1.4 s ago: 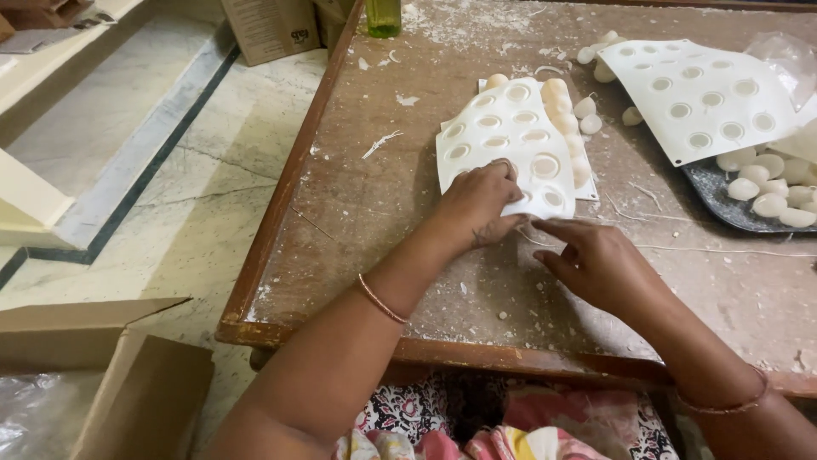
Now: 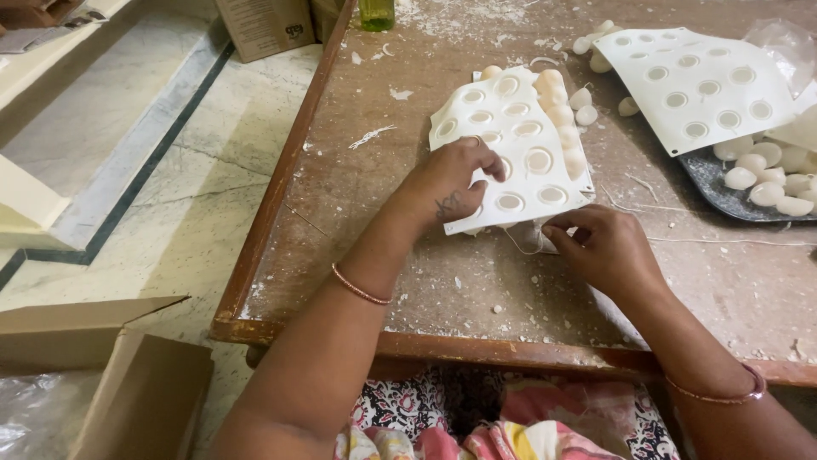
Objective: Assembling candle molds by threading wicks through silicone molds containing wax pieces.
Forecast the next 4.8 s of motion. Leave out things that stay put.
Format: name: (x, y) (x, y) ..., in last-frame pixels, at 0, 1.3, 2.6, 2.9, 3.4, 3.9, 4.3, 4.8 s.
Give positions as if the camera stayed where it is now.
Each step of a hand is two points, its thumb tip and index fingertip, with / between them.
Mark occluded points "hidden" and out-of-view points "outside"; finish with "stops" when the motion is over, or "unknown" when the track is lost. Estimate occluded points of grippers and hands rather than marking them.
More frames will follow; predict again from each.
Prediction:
left hand: (485, 185)/(497, 177) (491, 174)/(484, 178) (526, 222)/(510, 198) (520, 230)/(515, 195) (525, 221)/(514, 196) (527, 225)/(515, 190) stops
right hand: (549, 234)/(553, 227) (543, 224)/(543, 221) (526, 242)/(532, 230) (528, 240)/(533, 234) (528, 233)/(533, 229) (534, 238)/(538, 234) (538, 242)/(540, 238) (539, 244)/(540, 242)

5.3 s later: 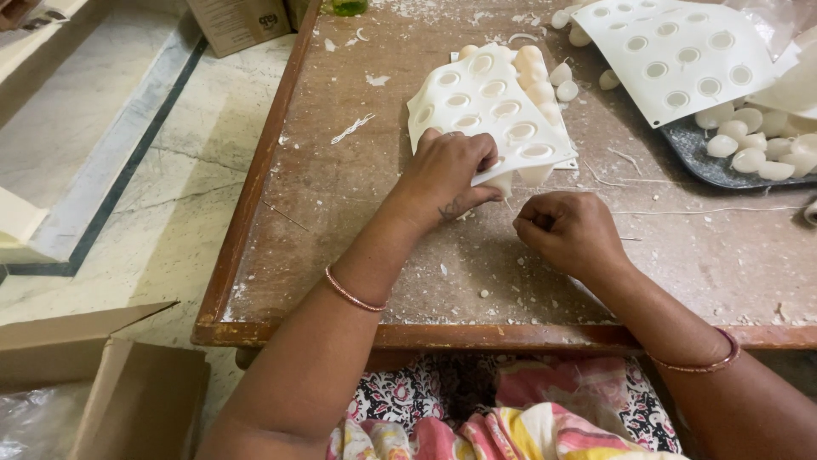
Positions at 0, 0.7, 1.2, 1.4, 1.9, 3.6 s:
white wick string: (633, 213) (636, 213) (633, 213) (632, 213) (631, 214) (617, 217)

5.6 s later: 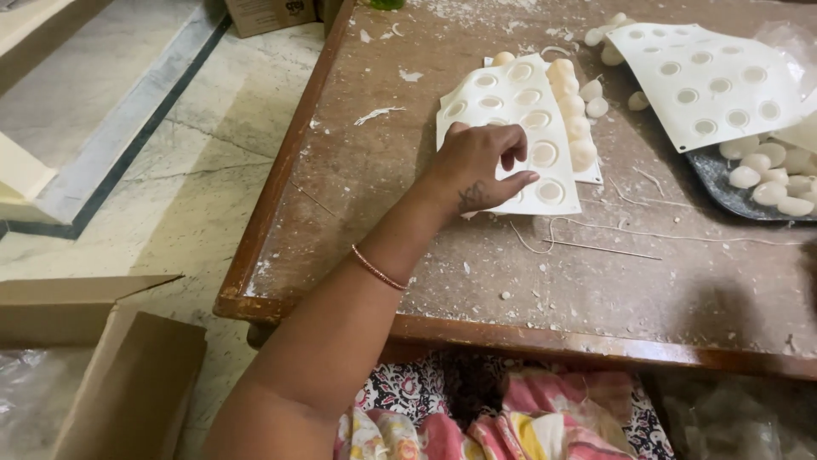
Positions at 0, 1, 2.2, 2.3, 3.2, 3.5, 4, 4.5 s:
white silicone mold: (507, 134) (498, 149) stops
long metal needle: (603, 249) (605, 250) hidden hidden hidden (562, 92) (542, 98) (554, 110)
white wick string: (645, 234) (637, 233) (647, 243) (662, 244) (694, 260) (700, 259) (640, 190) (565, 154)
left hand: (537, 181)/(519, 162) (559, 248)/(550, 237) (592, 220)/(612, 198) (589, 221)/(619, 202) (579, 168)/(581, 161) (539, 133)/(551, 136) (546, 141)/(544, 148) (551, 151)/(549, 158)

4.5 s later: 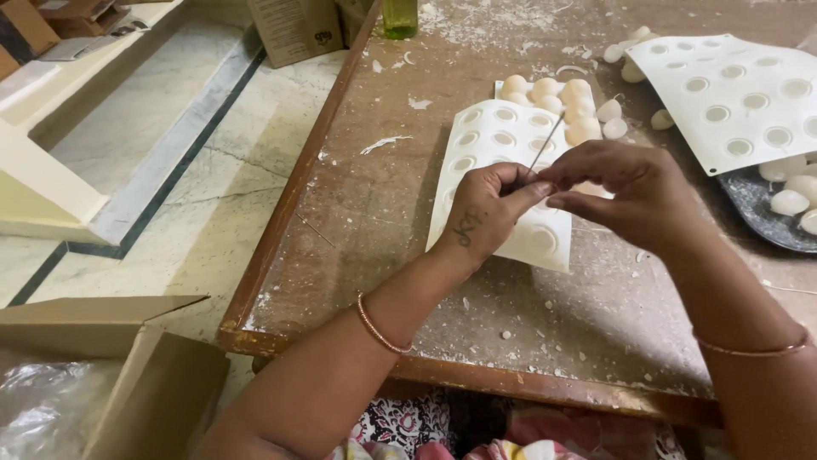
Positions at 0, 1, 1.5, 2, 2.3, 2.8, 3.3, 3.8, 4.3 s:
long metal needle: (545, 144) (568, 146) (575, 156) (575, 161) (575, 162) (577, 162) (574, 149) (533, 130) (532, 133)
white wick string: (551, 194) (589, 141) (594, 140) (595, 142) (595, 142) (595, 142) (593, 146) (557, 171) (553, 172)
left hand: (546, 185)/(546, 192) (549, 178)/(572, 175) (558, 189)/(576, 182) (561, 190)/(576, 185) (561, 192)/(576, 185) (562, 194)/(579, 187) (556, 184)/(570, 180) (547, 170)/(551, 175) (546, 174)/(548, 174)
right hand: (555, 192)/(550, 178) (601, 143)/(595, 143) (602, 141)/(598, 145) (607, 141)/(600, 146) (604, 141)/(601, 145) (604, 143)/(598, 147) (602, 145)/(597, 148) (571, 172)/(574, 163) (561, 176)/(567, 167)

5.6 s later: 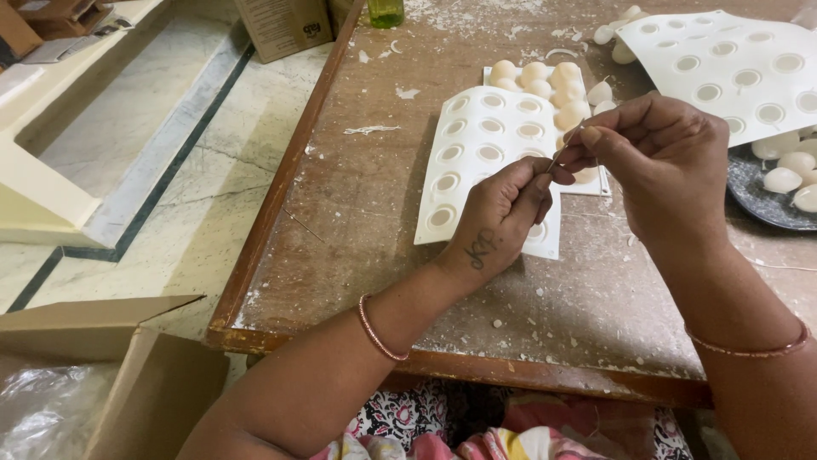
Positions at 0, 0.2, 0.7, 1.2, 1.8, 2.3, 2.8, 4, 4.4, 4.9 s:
long metal needle: (563, 149) (564, 149) (565, 149) (567, 148) (572, 149) (537, 235) (555, 211) (634, 65) (716, 56) (794, 48)
white wick string: (581, 128) (582, 128) (584, 128) (583, 127) (561, 158) (554, 163) (540, 161) (553, 163) (648, 110) (708, 131)
left hand: (552, 179)/(570, 185) (552, 179)/(570, 184) (553, 179)/(571, 186) (554, 181)/(574, 184) (553, 182)/(560, 175) (550, 172)/(554, 153) (536, 163)/(528, 167) (525, 151)/(531, 161) (424, 103)/(416, 118) (494, 266)/(451, 241)
right hand: (590, 127)/(588, 131) (591, 127)/(589, 131) (595, 126)/(590, 133) (592, 129)/(591, 138) (594, 132)/(588, 133) (561, 172)/(550, 174) (557, 172)/(555, 166) (580, 142)/(582, 144) (705, 85)/(709, 84) (757, 86)/(758, 83)

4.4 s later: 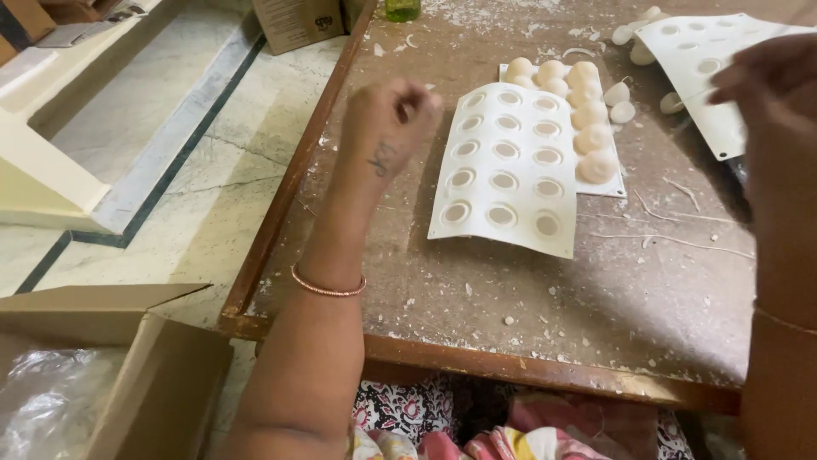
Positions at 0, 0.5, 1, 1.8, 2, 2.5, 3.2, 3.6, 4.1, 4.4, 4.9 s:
white silicone mold: (506, 166) (513, 171) (530, 161) (520, 163) (523, 146) (519, 113) (516, 115) (520, 120) (523, 125) stops
long metal needle: (735, 53) (812, 47) (810, 41) (640, 105) (571, 126) (534, 177) (541, 180) (543, 183) (538, 186) stops
white wick string: (664, 106) (720, 130) (717, 130) (647, 235) (644, 237) (608, 249) (613, 252) stops
left hand: (437, 94)/(428, 109) (502, 260)/(459, 234) (489, 218)/(488, 225) (487, 229)/(477, 224) (502, 164)/(497, 176) (473, 126)/(479, 130) (469, 125)/(472, 132) (474, 126)/(477, 139) (482, 131)/(482, 140) (485, 133)/(484, 139) (488, 136)/(486, 146)
right hand: (722, 82)/(726, 81) (773, 85)/(774, 82) (755, 80)/(771, 67) (642, 146)/(633, 135) (625, 200)/(584, 158) (584, 226)/(544, 179) (594, 226)/(551, 182) (603, 228)/(564, 187) (585, 226)/(546, 185) (580, 225)/(543, 190) (570, 220)/(533, 186)

